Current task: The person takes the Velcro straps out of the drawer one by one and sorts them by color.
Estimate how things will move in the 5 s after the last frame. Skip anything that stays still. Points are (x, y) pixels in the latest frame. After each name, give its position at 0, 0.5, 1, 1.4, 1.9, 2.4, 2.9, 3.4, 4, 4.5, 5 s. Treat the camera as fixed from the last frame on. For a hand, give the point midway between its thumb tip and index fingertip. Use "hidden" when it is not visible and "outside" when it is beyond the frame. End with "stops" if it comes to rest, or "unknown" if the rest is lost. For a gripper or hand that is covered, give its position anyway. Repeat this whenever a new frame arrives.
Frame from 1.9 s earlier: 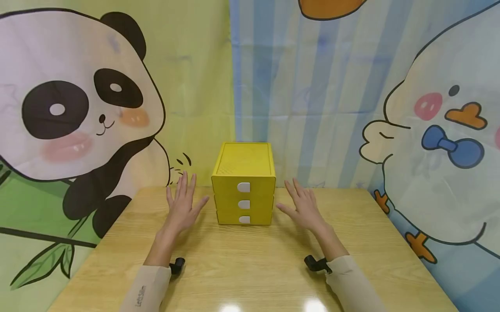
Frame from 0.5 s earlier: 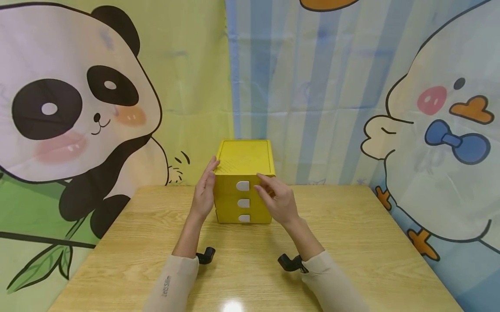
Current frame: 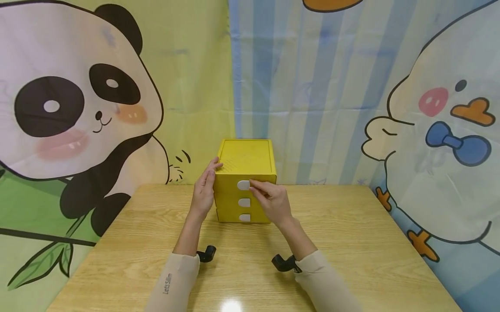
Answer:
yellow drawer with white pull tab: (244, 183) (244, 183) (244, 185) (244, 188) (244, 191) (244, 193) (243, 197) (242, 203) stops
right hand: (247, 187) (244, 185) (244, 187) (245, 190) (245, 193) (244, 201) (245, 207) (244, 214) (249, 197) (256, 196) (262, 198)

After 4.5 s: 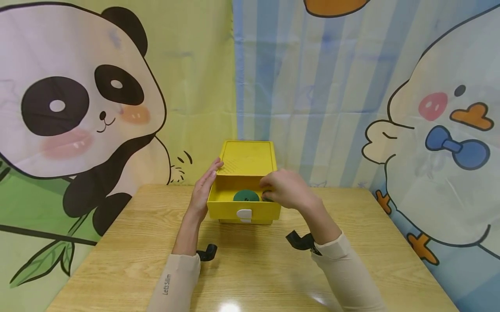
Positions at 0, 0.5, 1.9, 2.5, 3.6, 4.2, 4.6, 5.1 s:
small green Velcro roll: (266, 197) (268, 194) (265, 193) (272, 177) (294, 175) (291, 190) (290, 195) (288, 205)
right hand: (258, 196) (264, 199) (259, 200) (266, 182) (289, 181) (288, 195) (288, 201) (284, 209)

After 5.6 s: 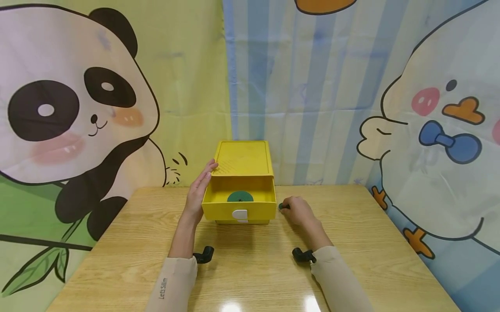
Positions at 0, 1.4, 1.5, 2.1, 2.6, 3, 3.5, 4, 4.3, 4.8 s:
right hand: (280, 210) (278, 174) (276, 174) (253, 188) (240, 192) (233, 196) (234, 202) (234, 202) (237, 202) (240, 200)

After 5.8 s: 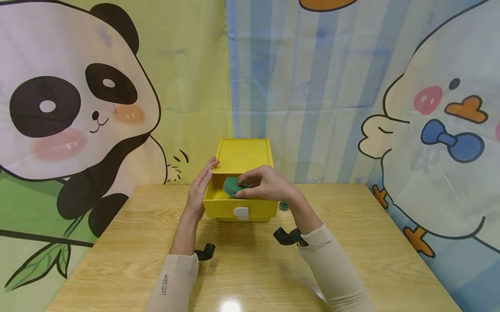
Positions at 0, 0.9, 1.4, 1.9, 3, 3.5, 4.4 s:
large green Velcro roll: (235, 186) (252, 169) (268, 167) (275, 166) (286, 170) (286, 175) (288, 185)
right hand: (235, 192) (253, 177) (267, 175) (273, 173) (282, 174) (282, 179) (283, 188)

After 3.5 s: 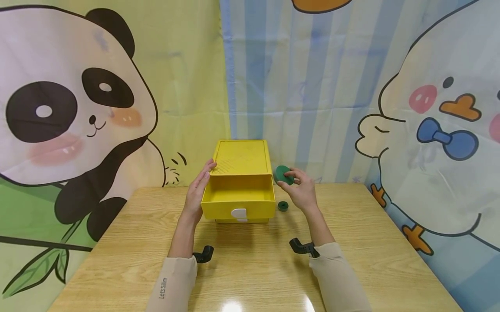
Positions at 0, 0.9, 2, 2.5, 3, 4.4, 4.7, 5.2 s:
large green Velcro roll: (284, 176) (285, 185) (297, 200) (298, 202) stops
right hand: (279, 179) (281, 189) (293, 202) (294, 205) (295, 205) (274, 179) (268, 182) (262, 189)

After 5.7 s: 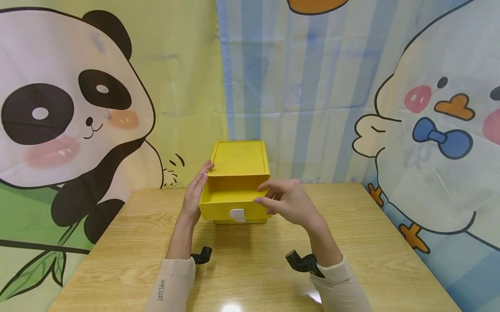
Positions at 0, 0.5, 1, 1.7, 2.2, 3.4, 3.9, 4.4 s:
yellow drawer with white pull tab: (237, 204) (237, 204) (236, 204) (236, 202) (237, 199) (238, 191) stops
right hand: (253, 199) (243, 215) (237, 217) (237, 212) (237, 206) (239, 194) stops

